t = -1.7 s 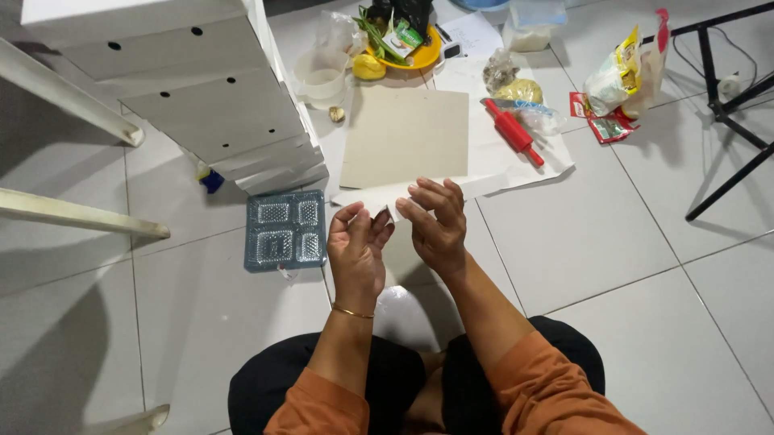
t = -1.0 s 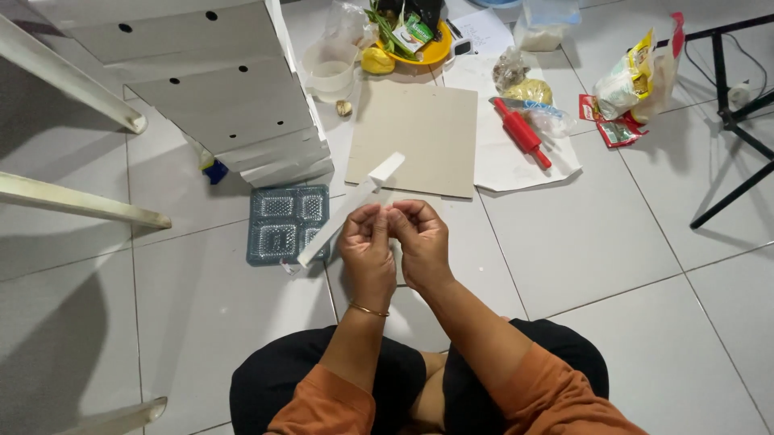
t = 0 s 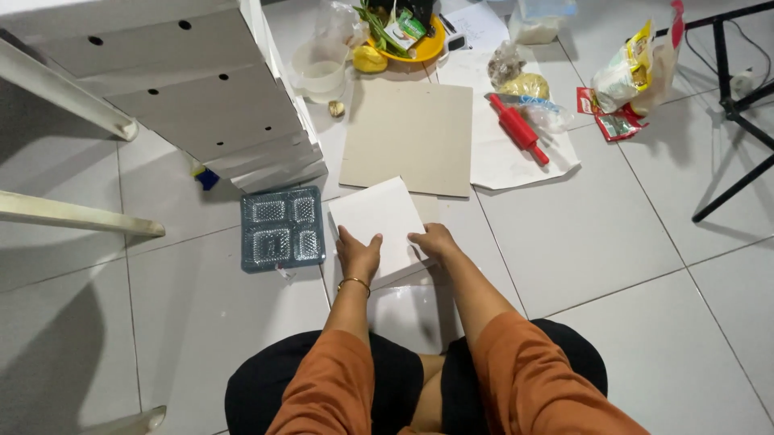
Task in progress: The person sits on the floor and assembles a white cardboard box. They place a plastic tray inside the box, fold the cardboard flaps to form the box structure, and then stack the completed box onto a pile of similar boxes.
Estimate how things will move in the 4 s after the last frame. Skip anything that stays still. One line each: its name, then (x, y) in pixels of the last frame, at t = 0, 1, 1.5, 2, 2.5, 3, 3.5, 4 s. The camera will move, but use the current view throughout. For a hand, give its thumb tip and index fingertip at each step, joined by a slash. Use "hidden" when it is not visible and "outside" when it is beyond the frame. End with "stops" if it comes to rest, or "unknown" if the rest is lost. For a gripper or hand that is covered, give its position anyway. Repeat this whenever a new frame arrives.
white cardboard box lid: (379, 227) (395, 233) (402, 237) (392, 230) (391, 228) (392, 225) (385, 207) (424, 173)
left hand: (382, 237)/(340, 229) (393, 226)/(371, 212) (408, 226)/(398, 206) (409, 226)/(398, 199) (404, 225)/(400, 204) (395, 223)/(391, 204) (382, 218)/(365, 196) (392, 234)/(378, 196)
right hand: (405, 240)/(415, 235) (425, 226)/(417, 182) (402, 211)/(410, 209) (405, 206)/(402, 215) (401, 203)/(393, 213) (398, 211)/(394, 215) (391, 216)/(393, 219) (400, 225)/(421, 179)

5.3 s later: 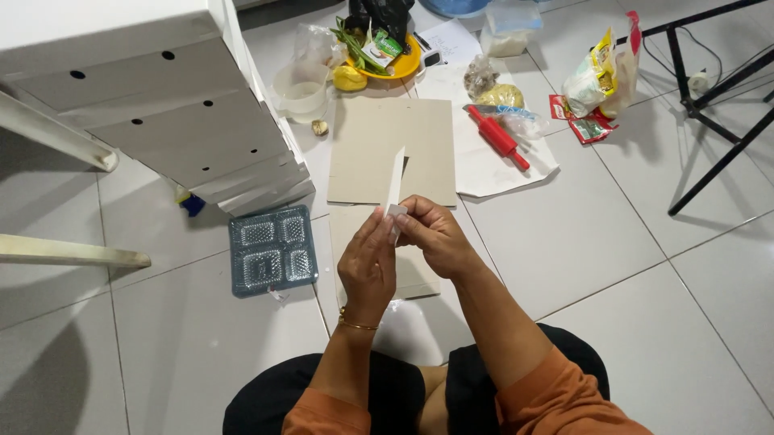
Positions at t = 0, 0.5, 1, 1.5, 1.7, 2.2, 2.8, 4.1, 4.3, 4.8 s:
white cardboard box lid: (394, 217) (396, 231) (384, 241) (382, 231) (383, 230) (394, 259) (387, 251) (386, 272) (388, 272) (382, 244)
left hand: (391, 236)/(393, 217) (394, 238)/(391, 217) (389, 235)/(383, 226) (383, 217)/(381, 218) (374, 214)/(378, 220) (366, 214)/(378, 202) (386, 230)/(392, 223) (390, 235)/(394, 228) (396, 237)/(397, 227) (300, 217)/(322, 210)
right hand: (399, 215)/(393, 220) (405, 214)/(401, 221) (401, 223)/(396, 231) (388, 216)/(388, 214) (386, 215)/(385, 215) (396, 214)/(393, 219) (394, 240)/(400, 234) (398, 227)/(392, 197) (398, 227)/(392, 197) (444, 190)/(449, 175)

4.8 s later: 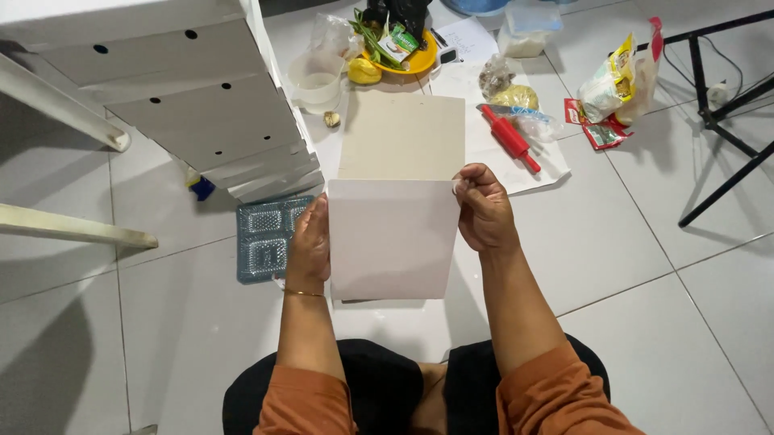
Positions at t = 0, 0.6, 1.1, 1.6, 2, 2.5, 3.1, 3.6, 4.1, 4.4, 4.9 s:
white cardboard box lid: (391, 239) (385, 250) (375, 236) (375, 232) (384, 232) (386, 231) (390, 235) (396, 269) (393, 249) (396, 226) (400, 231)
left hand: (311, 208)/(332, 202) (381, 220)/(382, 225) (396, 223)/(378, 187) (398, 232)/(384, 193) (398, 231)/(397, 202) (392, 220)/(393, 217) (381, 209)/(384, 212) (392, 208)/(392, 202) (375, 239)/(398, 221) (390, 223)/(406, 210) (395, 228)/(408, 219)
right hand: (457, 189)/(462, 174) (406, 218)/(401, 218) (400, 219)/(398, 224) (406, 227)/(405, 229) (406, 219)/(402, 222) (403, 221)/(401, 220) (403, 210)/(408, 204) (415, 233)/(418, 240) (402, 240)/(404, 249) (412, 225)/(412, 233) (410, 229)/(414, 235)

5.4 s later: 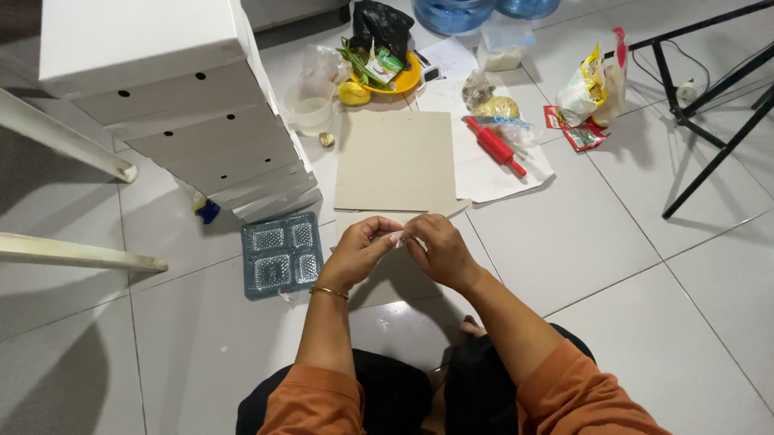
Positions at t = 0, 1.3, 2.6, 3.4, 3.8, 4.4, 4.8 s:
white cardboard box lid: (393, 242) (356, 231) (357, 212) (363, 197) (366, 190) (363, 195) (359, 185)
left hand: (399, 239)/(405, 229) (394, 237)/(395, 238) (404, 238)/(396, 227) (402, 230)/(396, 222) (405, 225)/(401, 221) (401, 228)/(401, 224) (404, 220)/(403, 217)
right hand: (402, 237)/(404, 240) (405, 237)/(401, 219) (407, 229)/(403, 218) (404, 228)/(408, 232) (404, 231)/(411, 233) (405, 228)/(407, 231) (407, 225)/(409, 227)

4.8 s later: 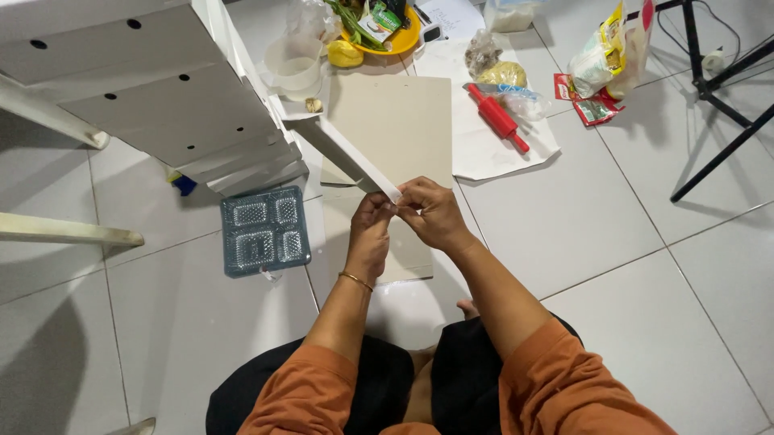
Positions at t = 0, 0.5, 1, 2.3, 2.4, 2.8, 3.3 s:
white cardboard box lid: (345, 161) (346, 156) (368, 159) (353, 184) (360, 182) (365, 183) (335, 202)
left hand: (393, 202)/(392, 199) (391, 204)/(390, 203) (394, 206)/(392, 208) (405, 204)/(393, 196) (410, 208)/(400, 198) (397, 218)/(386, 200) (385, 205)/(380, 206)
right hand: (397, 207)/(398, 209) (395, 205)/(401, 210) (392, 218)/(408, 203) (408, 207)/(408, 205) (416, 212)/(411, 209) (411, 209)/(408, 207) (395, 200)/(396, 203)

